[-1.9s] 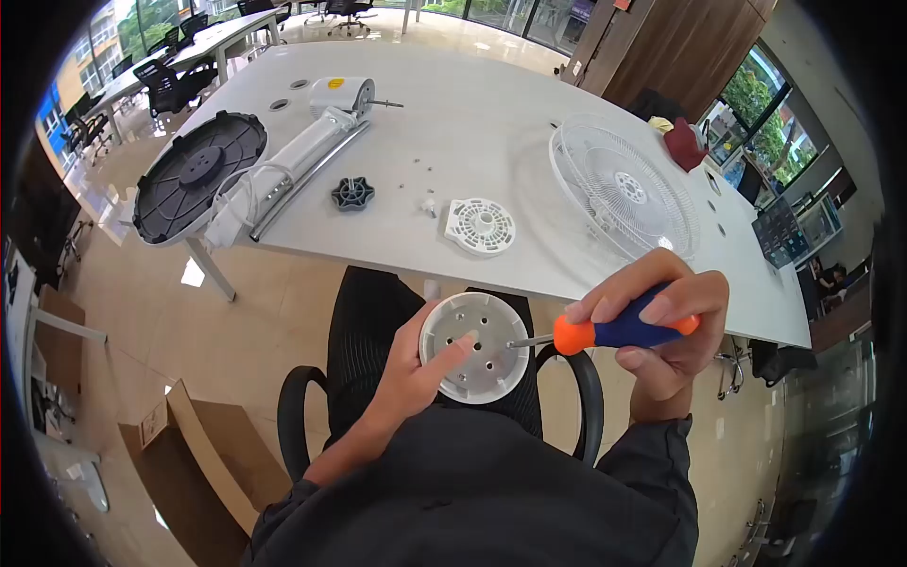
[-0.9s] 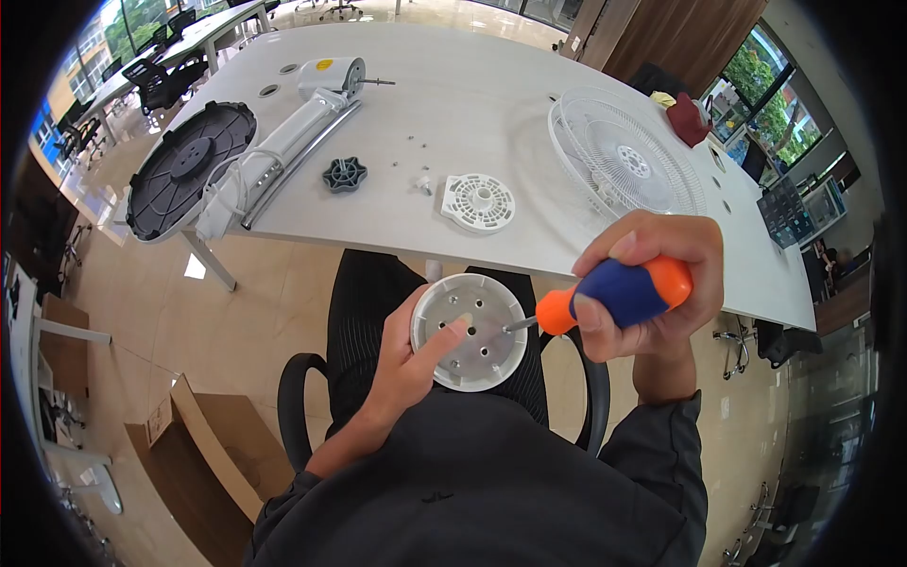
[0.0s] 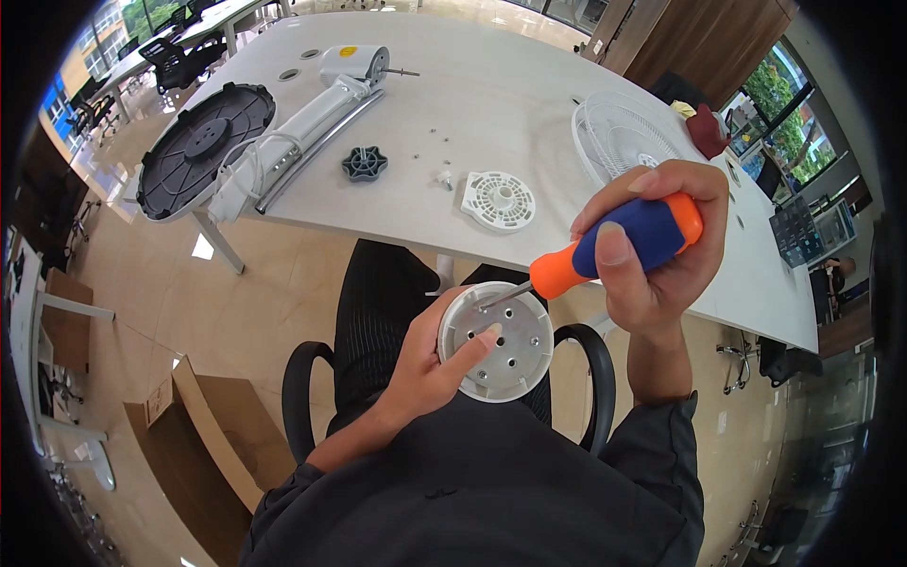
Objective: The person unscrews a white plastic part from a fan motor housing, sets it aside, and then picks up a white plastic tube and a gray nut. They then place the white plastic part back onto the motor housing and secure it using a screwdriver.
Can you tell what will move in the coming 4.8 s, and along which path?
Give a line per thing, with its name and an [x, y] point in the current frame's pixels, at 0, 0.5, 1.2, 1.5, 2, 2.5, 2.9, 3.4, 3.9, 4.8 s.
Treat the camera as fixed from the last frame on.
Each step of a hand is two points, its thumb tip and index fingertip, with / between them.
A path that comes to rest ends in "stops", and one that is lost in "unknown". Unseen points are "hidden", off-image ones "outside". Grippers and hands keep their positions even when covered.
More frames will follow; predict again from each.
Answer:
orange and blue screwdriver: [592, 257] [593, 268] [596, 244] [555, 291] [535, 275] [596, 289] [615, 237] [598, 243] [593, 228] [595, 228]
white plastic tube with flared end: [495, 342] [494, 341] [493, 341] [492, 337] [488, 339] [486, 354] [375, 342] [352, 330] [353, 326] [322, 319]
right hand: [593, 234]/[648, 173] [582, 280]/[642, 202] [615, 252]/[642, 175] [550, 340]/[555, 239] [503, 351]/[522, 228] [630, 311]/[671, 226] [633, 253]/[650, 252] [595, 259]/[607, 263] [591, 243]/[600, 244] [421, 354]/[425, 328]

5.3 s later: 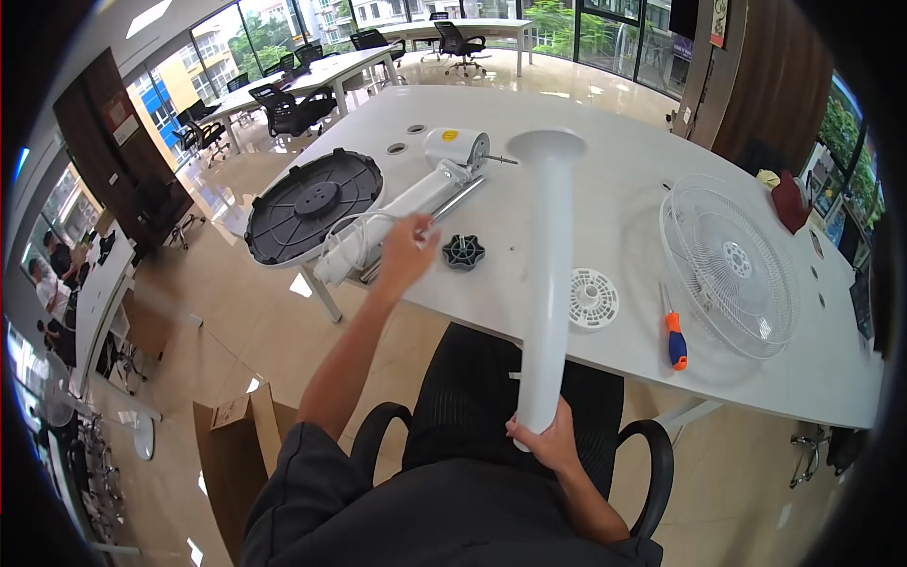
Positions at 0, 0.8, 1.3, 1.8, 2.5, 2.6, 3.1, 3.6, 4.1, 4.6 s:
white plastic tube with flared end: [548, 283] [548, 238] [516, 215] [496, 207] [507, 206] [506, 207] [510, 218] stops
gray star-shaped nut: [462, 252] [457, 254] [430, 264] [397, 274] [423, 263] [429, 261] [443, 250] stops
white fan motor housing with neck and cord: [412, 203] [412, 203] [412, 203] [412, 203] [412, 203] [412, 203] [412, 203] [401, 210] [399, 205] [353, 177]
left hand: [439, 235]/[428, 220] [470, 271]/[449, 244] [438, 281]/[418, 256] [411, 292]/[388, 267] [435, 276]/[414, 254] [440, 273]/[420, 251] [452, 262]/[432, 233] [445, 199]/[431, 178] [432, 188]/[426, 177] [388, 171]/[383, 153]
right hand: [507, 427]/[520, 397] [514, 312]/[513, 315] [478, 250]/[476, 265] [435, 248]/[476, 263] [448, 259]/[497, 263] [449, 257]/[496, 263] [467, 284]/[511, 263] [483, 363]/[496, 345] [474, 385]/[490, 369] [470, 387]/[475, 380]

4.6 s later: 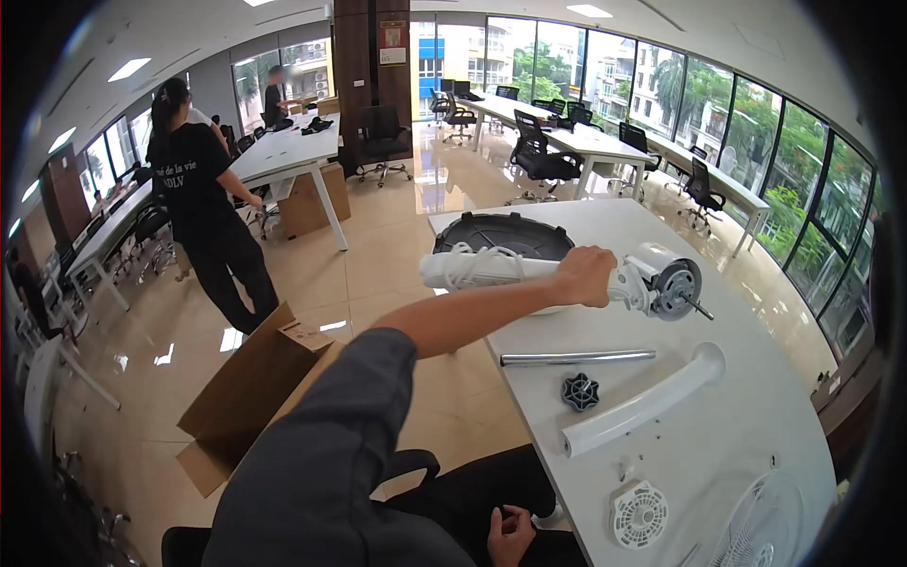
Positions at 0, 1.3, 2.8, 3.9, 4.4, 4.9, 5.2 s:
white fan motor housing with neck and cord: [564, 276] [478, 505] [482, 504] [478, 503] [475, 499] stops
round white vented motor cover: [639, 515] [639, 515] [639, 515] outside [518, 563] [512, 560] [509, 558]
left hand: [595, 296]/[602, 277] [458, 520]/[486, 515] [476, 556]/[514, 525] [475, 549]/[516, 526] stops
right hand: [498, 508]/[507, 506] outside/[544, 565] outside/[626, 561] outside/[558, 566] outside/[548, 552] outside/[539, 550] outside/[533, 548]

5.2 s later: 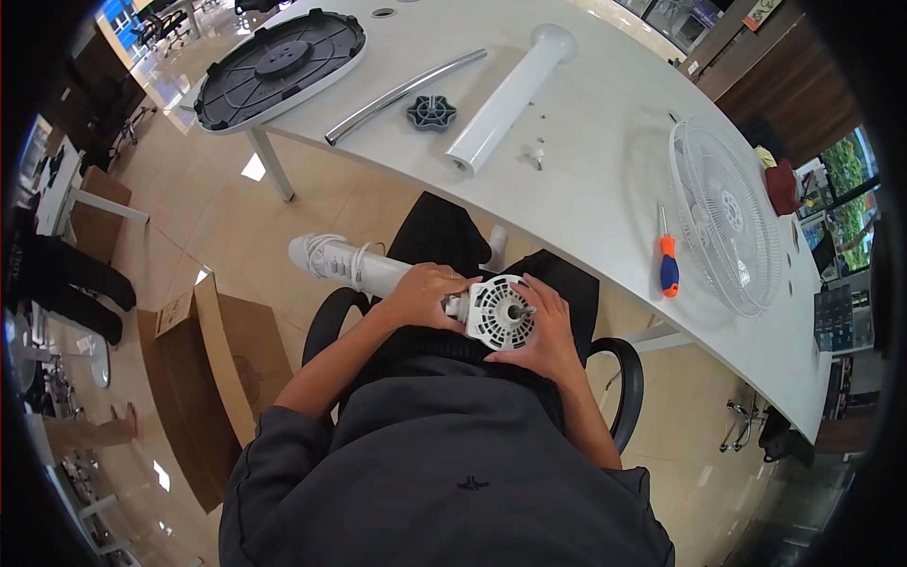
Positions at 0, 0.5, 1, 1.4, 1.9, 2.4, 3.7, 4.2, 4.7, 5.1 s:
orange and blue screwdriver: [667, 251] [667, 251] [667, 251] [667, 251] [667, 251] [667, 251] [667, 251] [666, 251] [671, 257] [566, 289]
small metal screw: [540, 139] [540, 139] [540, 139] [540, 139] [540, 139] [541, 137] [458, 258] [475, 261] [474, 276] [459, 258]
left hand: [464, 332]/[479, 282] [466, 336]/[478, 281] [474, 338]/[488, 279] [480, 336]/[495, 281] [479, 335]/[491, 280] [487, 338]/[496, 278] [460, 273]/[461, 261] [468, 266]/[472, 257] [468, 279]/[468, 272] [454, 253]/[458, 268]
right hand: [493, 358]/[515, 285] [491, 355]/[516, 284] [486, 348]/[517, 277] [555, 240]/[566, 202] [546, 166]/[552, 159] [543, 144]/[546, 140] [462, 263]/[460, 273] [645, 248]/[660, 244] [673, 272]/[683, 275] [604, 298]/[601, 282]

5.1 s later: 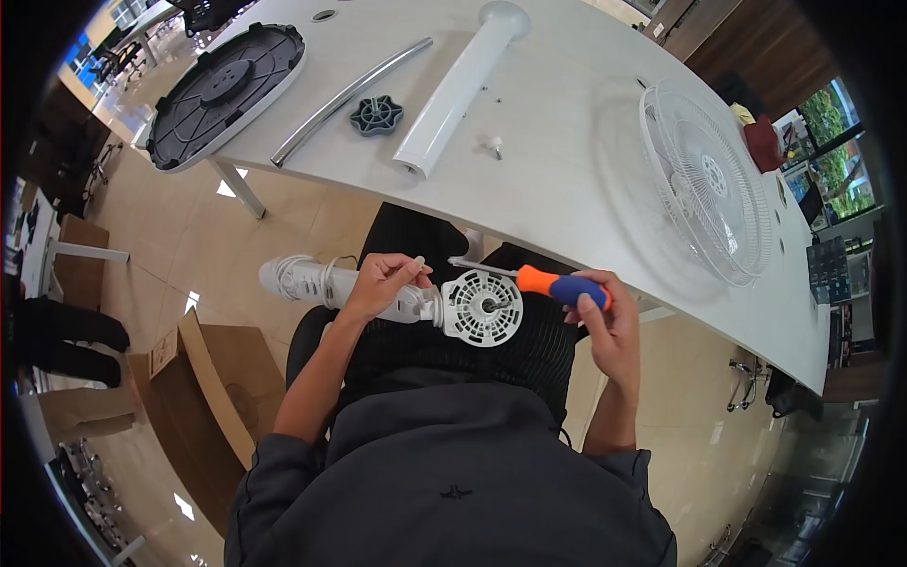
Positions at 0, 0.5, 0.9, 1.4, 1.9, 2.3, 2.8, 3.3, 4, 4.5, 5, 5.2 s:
orange and blue screwdriver: [541, 282] [510, 287] [508, 288] [514, 292] [583, 287] [605, 312] [619, 324] [607, 325] [585, 322] [572, 322] [563, 321] [561, 320]
white fan motor housing with neck and cord: [385, 298] [385, 298] [385, 298] [385, 298] [394, 296] [400, 297] [406, 296] stops
round white vented motor cover: [482, 308] [482, 308] [482, 308] [482, 308] [484, 308] [491, 307] [497, 301] stops
small metal screw: [424, 265] [426, 273] [428, 279] [427, 285] [478, 268] [516, 297] [537, 319] [534, 318] [535, 304] stops
left hand: [417, 261]/[425, 276] [420, 267]/[424, 285] [424, 274]/[427, 289] [425, 282]/[436, 272] [459, 351]/[462, 278] [471, 349]/[475, 268] [475, 337]/[478, 260] stops
right hand: [579, 296]/[574, 278] [542, 295]/[540, 280] [537, 307]/[539, 278] [538, 290]/[545, 279] [619, 285]/[623, 273] [641, 306]/[649, 289] [659, 313]/[664, 297] [640, 315]/[652, 296] [601, 319]/[624, 295] [583, 320]/[606, 292] [569, 323]/[593, 290] [565, 323]/[589, 288]

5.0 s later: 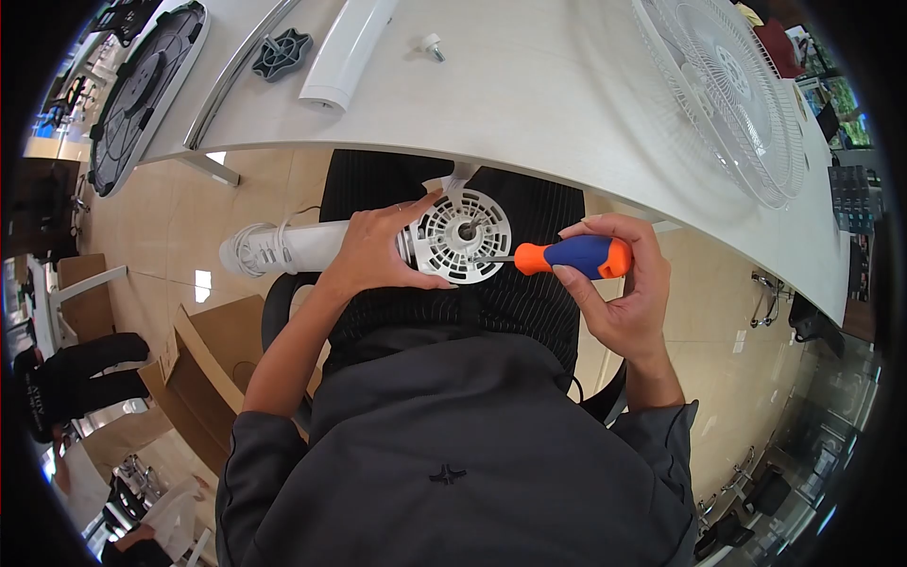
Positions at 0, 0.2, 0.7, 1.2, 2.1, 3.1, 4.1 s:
orange and blue screwdriver: [553, 258] [549, 258] [538, 258] [505, 255] [505, 255] [508, 267] [491, 258]
right hand: [554, 270]/[584, 223] [548, 271]/[577, 221] [529, 276]/[557, 223] [502, 280]/[512, 207] [503, 269]/[520, 200] [497, 288]/[520, 221] [482, 274]/[499, 221]

